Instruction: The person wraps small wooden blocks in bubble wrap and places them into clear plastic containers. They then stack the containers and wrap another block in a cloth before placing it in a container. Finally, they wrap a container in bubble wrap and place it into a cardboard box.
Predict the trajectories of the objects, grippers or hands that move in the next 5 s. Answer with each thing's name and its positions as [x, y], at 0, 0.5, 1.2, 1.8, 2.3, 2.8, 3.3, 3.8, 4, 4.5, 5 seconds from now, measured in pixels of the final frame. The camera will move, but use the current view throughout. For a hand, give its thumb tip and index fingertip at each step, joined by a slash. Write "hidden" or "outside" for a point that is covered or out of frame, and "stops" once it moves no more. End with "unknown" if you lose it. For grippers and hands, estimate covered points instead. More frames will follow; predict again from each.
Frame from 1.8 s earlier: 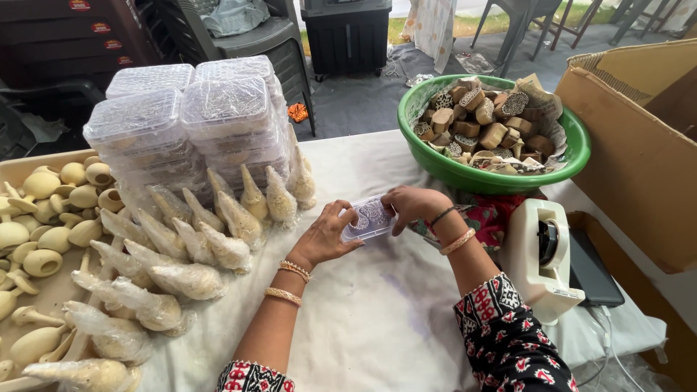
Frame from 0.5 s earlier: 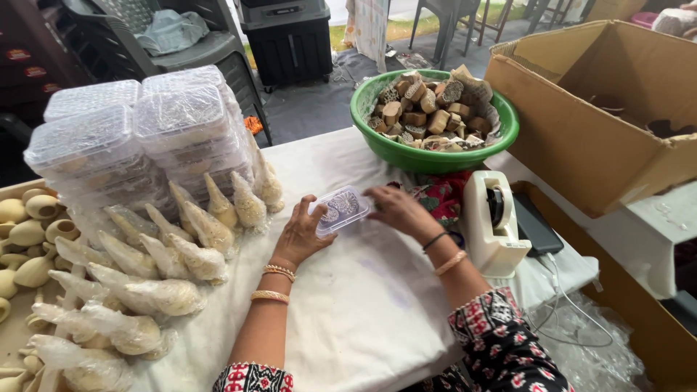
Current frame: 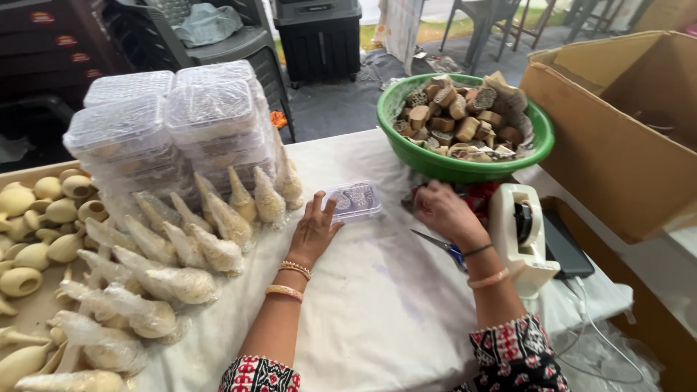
small clear plastic wrap piece: hidden hidden hidden [633, 363] [667, 341] hidden hidden hidden hidden hidden hidden
red floral cloth: [463, 198] [451, 192] [449, 203] stops
left hand: [338, 225]/[333, 200] [332, 224]/[323, 195] [329, 237]/[328, 207] [326, 234]/[326, 208] [326, 235]/[327, 205] [327, 233]/[329, 206] stops
right hand: [428, 209]/[424, 199] [429, 209]/[421, 205] outside [647, 361]/[650, 361] outside outside [657, 373]/[666, 368] outside/[580, 384] [600, 384]/[599, 370] [521, 324]/[530, 309] [630, 319]/[638, 311]

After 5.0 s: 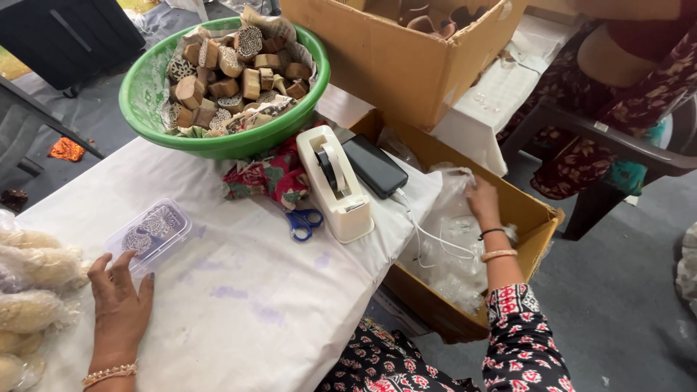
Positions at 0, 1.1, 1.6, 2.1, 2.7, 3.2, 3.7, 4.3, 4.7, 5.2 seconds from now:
large clear plastic wrap sheet: hidden hidden hidden hidden hidden hidden hidden [461, 221] [479, 202] [483, 194]
crumpled clear plastic wrap piece: hidden [436, 167] [504, 157] [493, 152] hidden hidden hidden hidden hidden hidden
left hand: [153, 277]/[132, 250] [151, 280]/[130, 252] [152, 278]/[131, 251] [158, 280]/[134, 252] [158, 277]/[137, 247] [157, 275]/[135, 246] [156, 279]/[134, 249] [159, 279]/[137, 250] [153, 279]/[124, 252] [187, 252]/[184, 245]
right hand: [463, 187]/[466, 176] [448, 194]/[451, 191] [530, 161]/[530, 147] [522, 148]/[516, 137] [428, 159]/[431, 153] [435, 265]/[432, 258] [430, 220]/[427, 206] [474, 185]/[475, 182] [511, 167]/[509, 165] [512, 156]/[510, 149]

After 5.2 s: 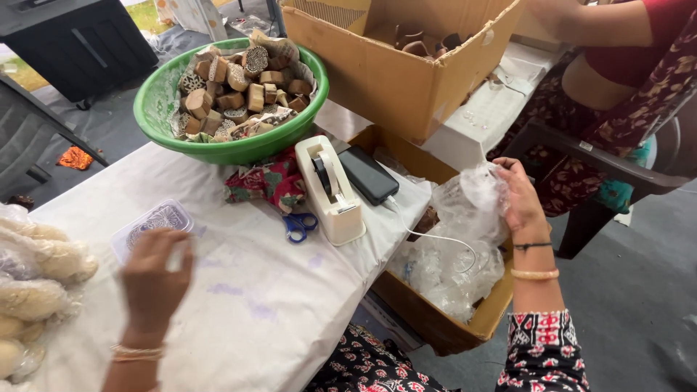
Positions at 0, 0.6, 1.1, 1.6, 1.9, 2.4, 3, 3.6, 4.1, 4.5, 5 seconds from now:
large clear plastic wrap sheet: [470, 205] [460, 237] [447, 250] [430, 256] [416, 264] [424, 257] [424, 272] [432, 294] [431, 291] [425, 284] [423, 286]
left hand: [186, 243]/[184, 235] [437, 229]/[447, 207] [446, 275]/[450, 269] [445, 298]/[442, 295] [443, 306]/[442, 305] [434, 313]/[431, 312] [440, 331]/[446, 327] [431, 349]/[431, 346] [431, 359]/[431, 356] [421, 341]/[422, 340] [411, 334]/[417, 326]
right hand: [498, 169]/[496, 163] [483, 202]/[482, 202] [444, 236]/[438, 215] [420, 228]/[415, 210] [399, 240]/[397, 233] [414, 210]/[414, 211] [428, 211]/[429, 204] [416, 267]/[408, 247] [429, 221]/[428, 218] [410, 246]/[409, 244] [432, 227]/[426, 223]

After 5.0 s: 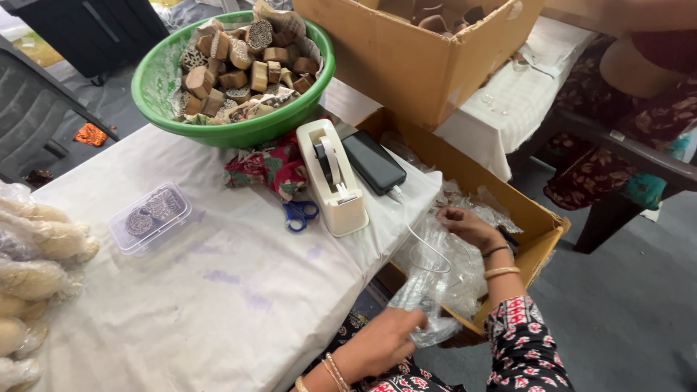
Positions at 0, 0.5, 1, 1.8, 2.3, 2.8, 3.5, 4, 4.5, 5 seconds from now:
large clear plastic wrap sheet: [428, 289] [427, 279] [430, 269] [426, 259] [440, 271] [418, 325] [297, 300] [251, 281] [206, 263] [189, 255]
left hand: [412, 343]/[418, 335] [388, 312]/[396, 305] [448, 316]/[433, 297] [448, 265]/[438, 251] [430, 284]/[422, 288] [402, 312]/[412, 304] [225, 291]/[232, 281] [164, 243]/[175, 233] [149, 237]/[151, 224] [104, 232]/[100, 224]
right hand: [440, 225]/[435, 220] [440, 233]/[443, 232] [441, 218]/[447, 223] [445, 242]/[449, 238] [444, 209]/[442, 215] [435, 234]/[436, 222] [439, 225]/[435, 220] [457, 196]/[447, 201] [207, 218]/[195, 199] [182, 192]/[175, 185]

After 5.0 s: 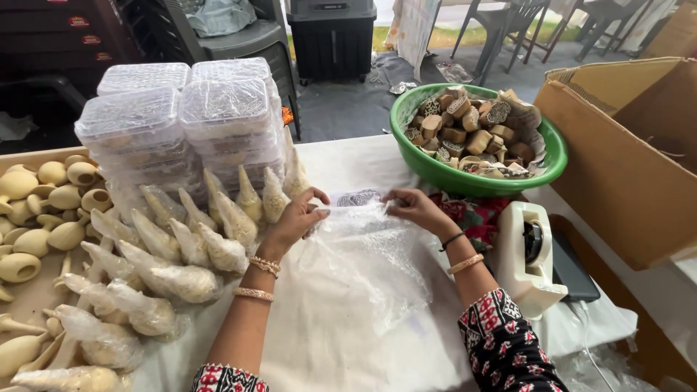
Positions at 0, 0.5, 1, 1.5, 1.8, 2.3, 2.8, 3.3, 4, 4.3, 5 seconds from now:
large clear plastic wrap sheet: [365, 261] [367, 272] [371, 260] [377, 266] [367, 273] [374, 272] [377, 245] [367, 238] [365, 247] [360, 248] [362, 262]
left hand: [327, 210]/[326, 203] [360, 223]/[362, 212] [327, 194]/[323, 194] [369, 218]/[357, 201] [359, 207]/[349, 200] [343, 210]/[339, 211] [338, 213]/[336, 216] [333, 214]/[320, 205] [299, 221]/[315, 225] [364, 296]/[354, 274] [312, 254]/[298, 233]
right hand: [385, 210]/[381, 202] [375, 224]/[368, 213] [395, 198]/[394, 191] [382, 200]/[378, 202] [376, 216]/[369, 201] [384, 223]/[378, 215] [374, 212]/[382, 202] [388, 274]/[380, 252] [392, 281]/[377, 249] [396, 281]/[366, 243] [348, 243]/[346, 204]

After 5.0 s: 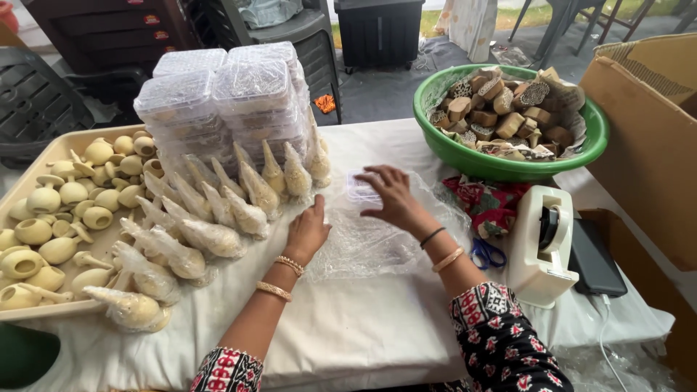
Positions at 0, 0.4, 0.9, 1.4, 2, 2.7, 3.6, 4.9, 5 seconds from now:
large clear plastic wrap sheet: [376, 234] [386, 218] [378, 208] [370, 218] [374, 219] [358, 230] [365, 239] [358, 241] [358, 241]
tiny clear plastic scrap: hidden hidden hidden hidden hidden hidden hidden [391, 224] [402, 235]
left hand: [330, 224]/[318, 204] [349, 185]/[350, 165] [332, 192]/[329, 176] [305, 217]/[318, 206] [394, 236]/[396, 212] [396, 237]/[386, 205] [395, 237]/[387, 201] [371, 195]/[401, 191] [374, 195]/[405, 194]
right hand: [361, 213]/[360, 176] [354, 181]/[352, 155] [397, 130]/[393, 131] [406, 170]/[414, 166] [426, 178]/[423, 176] [431, 232]/[437, 216] [437, 276]/[436, 271] [396, 243]/[395, 227] [409, 244]/[410, 236]

